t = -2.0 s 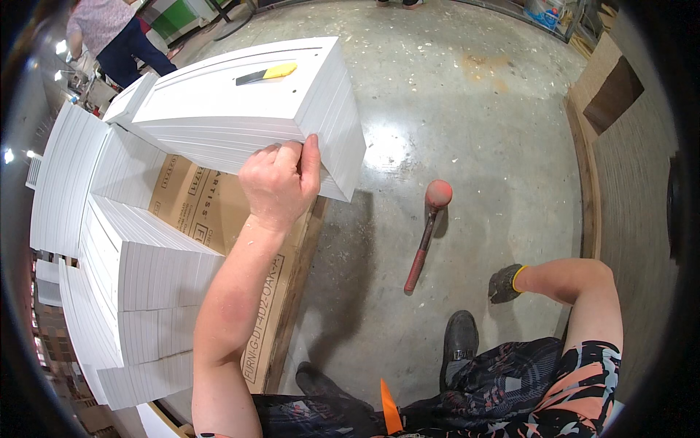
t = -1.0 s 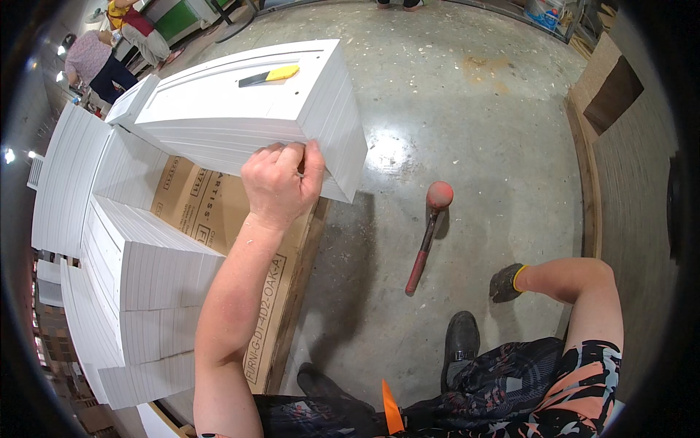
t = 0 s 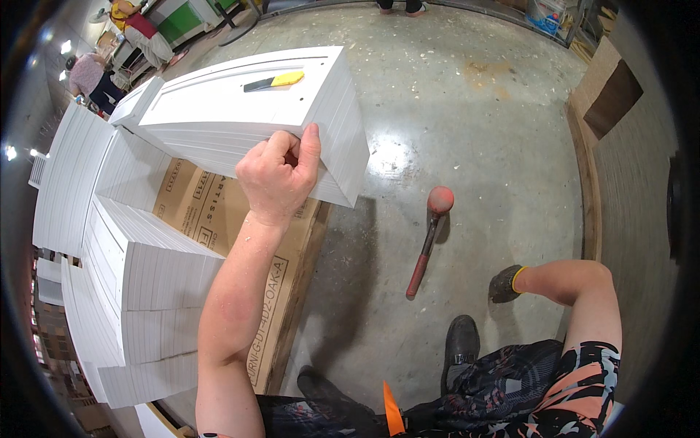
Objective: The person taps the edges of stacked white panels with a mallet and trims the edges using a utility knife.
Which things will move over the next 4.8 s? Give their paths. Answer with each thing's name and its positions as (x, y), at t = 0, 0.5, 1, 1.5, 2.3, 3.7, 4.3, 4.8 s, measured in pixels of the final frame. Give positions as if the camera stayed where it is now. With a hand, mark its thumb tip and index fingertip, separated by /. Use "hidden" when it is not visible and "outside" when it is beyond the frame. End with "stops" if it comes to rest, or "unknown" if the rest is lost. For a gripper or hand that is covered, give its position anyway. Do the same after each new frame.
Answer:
yellow utility knife with dark blade: (273, 82) (273, 82) (273, 82) (273, 82) (273, 82) hidden (368, 193) (247, 157)
left hand: (315, 129)/(297, 159) (309, 127)/(294, 153) (361, 213)/(340, 227) (354, 206)/(346, 221) (255, 72)/(258, 61) (359, 221)/(351, 204) (279, 166)/(321, 86) (249, 156)/(302, 73)
right hand: (496, 301)/(496, 296) (496, 301)/(497, 294) (493, 299)/(492, 293) (492, 295)/(492, 289) (490, 298)/(491, 288) (398, 262)/(380, 227) (356, 207)/(358, 200) (289, 177)/(318, 161)

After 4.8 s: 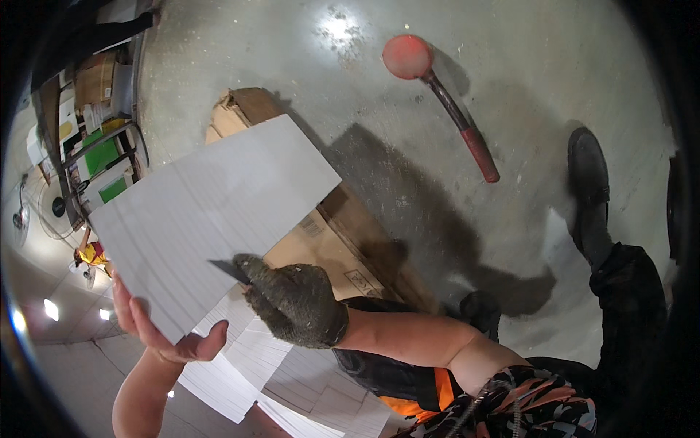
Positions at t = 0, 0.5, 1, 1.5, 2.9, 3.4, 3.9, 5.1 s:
yellow utility knife with dark blade: (230, 269) (254, 257) (350, 181) (341, 190) (329, 182) (296, 209) (332, 175) (326, 199)
left hand: (215, 326)/(130, 297) (204, 335)/(126, 306) (191, 334)/(113, 311) (194, 326)/(119, 303) (188, 323)/(115, 305) (174, 323)/(107, 302) (176, 329)/(107, 310) (183, 342)/(110, 316)
right hand: (247, 295)/(241, 255) (279, 266)/(271, 248) (327, 215)/(333, 205) (325, 218)/(321, 196) (338, 202)/(342, 175) (308, 240)/(303, 206) (344, 204)/(345, 182) (333, 227)/(333, 202)

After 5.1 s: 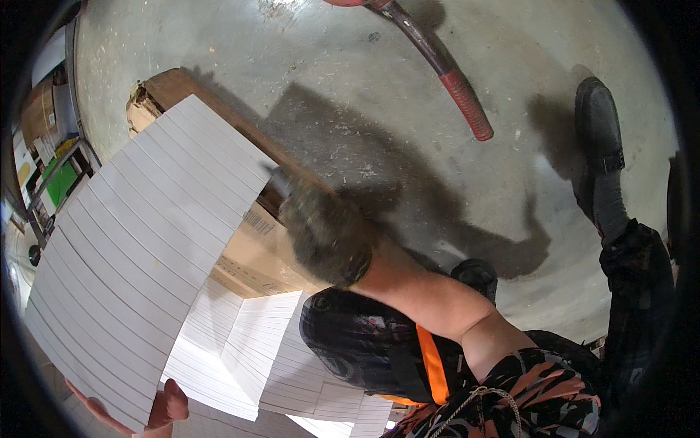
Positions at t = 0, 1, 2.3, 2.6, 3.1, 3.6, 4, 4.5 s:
yellow utility knife with dark blade: (277, 178) (169, 417) (267, 175) (232, 224) (222, 271) (256, 236) (256, 226) (252, 227)
left hand: (160, 395)/(88, 401) (171, 403)/(92, 407) (182, 404)/(92, 403) (170, 397)/(85, 394) (191, 404)/(98, 401) (187, 401)/(94, 399) (179, 397)/(97, 405) (175, 395)/(92, 397)
right hand: (282, 226)/(275, 195) (216, 371)/(219, 363) (247, 272)/(241, 259) (232, 327)/(225, 310) (240, 310)/(214, 266) (260, 266)/(262, 243) (261, 256)/(262, 222) (266, 257)/(261, 240)

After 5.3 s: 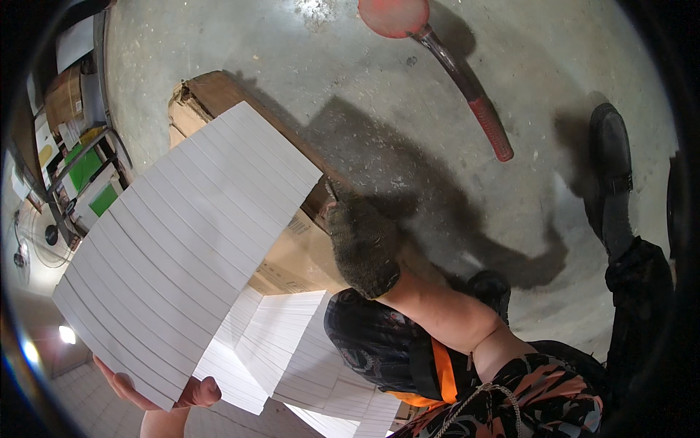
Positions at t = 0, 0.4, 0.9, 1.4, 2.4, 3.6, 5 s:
yellow utility knife with dark blade: (330, 192) (336, 177) (323, 169) (230, 346) hidden (216, 347) (324, 292)
left hand: (200, 379)/(117, 377) (193, 377)/(113, 373) (199, 378)/(112, 369) (192, 376)/(108, 373) (197, 384)/(109, 373) (193, 388)/(107, 369) (139, 392)/(90, 338)
right hand: (334, 226)/(324, 203) (341, 209)/(339, 185) (323, 199)/(323, 174) (266, 318)/(242, 291) (314, 223)/(300, 195) (258, 337)/(246, 327) (356, 279)/(330, 275)

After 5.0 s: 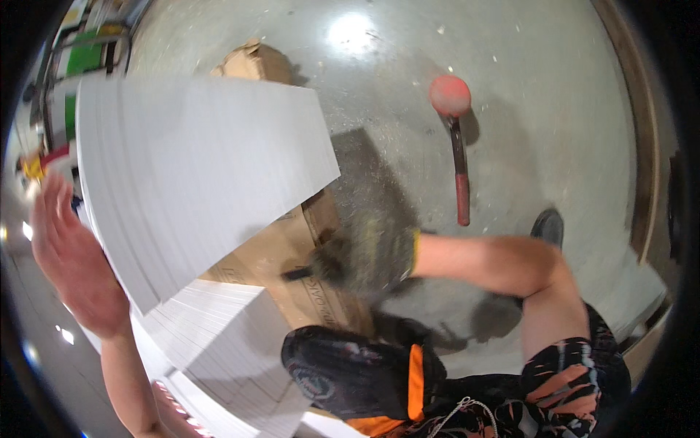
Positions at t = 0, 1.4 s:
yellow utility knife with dark blade: (299, 273) (313, 168)
left hand: (67, 290)/(41, 190) (65, 162)/(74, 133)
right hand: (330, 270)/(312, 257) (342, 152)/(322, 141)

